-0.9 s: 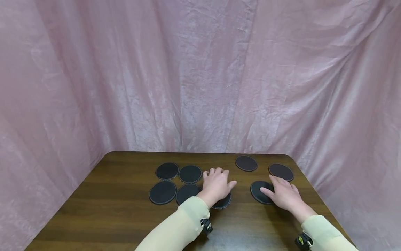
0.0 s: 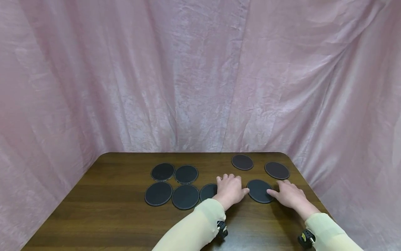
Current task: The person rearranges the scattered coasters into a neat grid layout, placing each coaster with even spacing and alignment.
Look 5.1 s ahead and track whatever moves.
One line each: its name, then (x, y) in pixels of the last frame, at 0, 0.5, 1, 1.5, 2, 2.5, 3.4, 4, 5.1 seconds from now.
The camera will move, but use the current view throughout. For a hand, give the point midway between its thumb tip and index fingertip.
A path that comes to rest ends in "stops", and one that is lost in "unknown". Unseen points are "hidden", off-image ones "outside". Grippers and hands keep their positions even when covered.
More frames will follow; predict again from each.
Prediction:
round black coaster: (260, 191) (260, 191) (260, 191) (261, 191) (260, 191) (260, 191) (243, 180) (224, 172) (212, 170)
left hand: (242, 186) (246, 190) (247, 189) (249, 190) (249, 190) (249, 190) (232, 178) (213, 172) (202, 170)

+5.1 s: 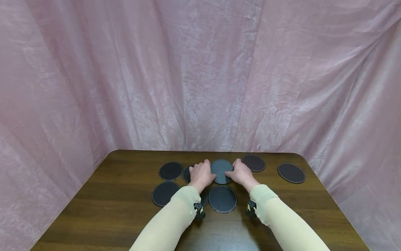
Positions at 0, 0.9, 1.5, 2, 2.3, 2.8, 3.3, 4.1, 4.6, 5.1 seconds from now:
left hand: (211, 171) (208, 173) (208, 174) (209, 168) (214, 165) (225, 163) (232, 163) (238, 162) (243, 164) (244, 164)
right hand: (228, 170) (225, 177) (225, 174) (231, 170) (241, 165) (251, 161) (259, 158) (262, 159) (261, 160) (261, 164)

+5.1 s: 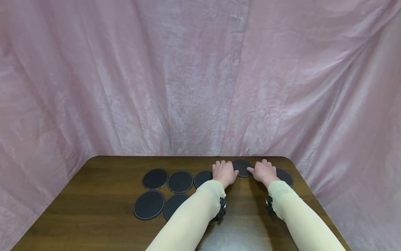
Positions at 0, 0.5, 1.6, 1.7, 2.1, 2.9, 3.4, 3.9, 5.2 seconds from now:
round dark brown coaster: (242, 168) (242, 168) (241, 170) (241, 170) (242, 171) (244, 173) (241, 178) (241, 183) (242, 205)
left hand: (232, 169) (233, 170) (230, 170) (230, 171) (232, 171) (232, 172) (229, 177) (228, 184) (228, 207)
right hand: (250, 168) (250, 171) (246, 170) (246, 171) (247, 172) (252, 176) (250, 177) (249, 183) (249, 201)

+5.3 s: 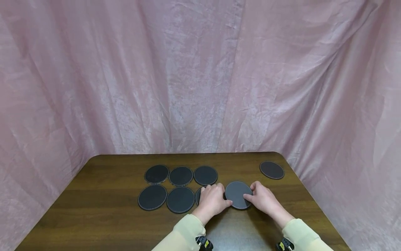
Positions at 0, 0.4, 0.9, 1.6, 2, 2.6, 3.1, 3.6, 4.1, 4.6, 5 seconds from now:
left hand: (226, 198) (225, 199) (224, 198) (224, 197) (224, 195) (231, 177) (236, 168) (241, 163) (242, 160) (243, 162) (245, 163)
right hand: (245, 192) (244, 192) (244, 192) (242, 193) (241, 192) (253, 177) (259, 170) (268, 165) (274, 161) (277, 163) (278, 164)

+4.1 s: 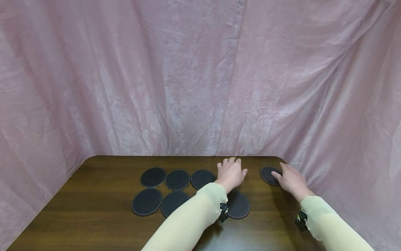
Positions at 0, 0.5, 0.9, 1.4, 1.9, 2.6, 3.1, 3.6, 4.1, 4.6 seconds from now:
round dark brown coaster: (273, 176) (273, 176) (273, 176) (273, 176) (271, 178) (268, 180) (266, 182) (262, 181) (251, 176) (238, 173)
left hand: (241, 165) (242, 167) (244, 168) (246, 169) (244, 170) (249, 180) (250, 181) (249, 180) (238, 176) (225, 171)
right hand: (275, 167) (277, 169) (279, 169) (278, 176) (274, 178) unknown

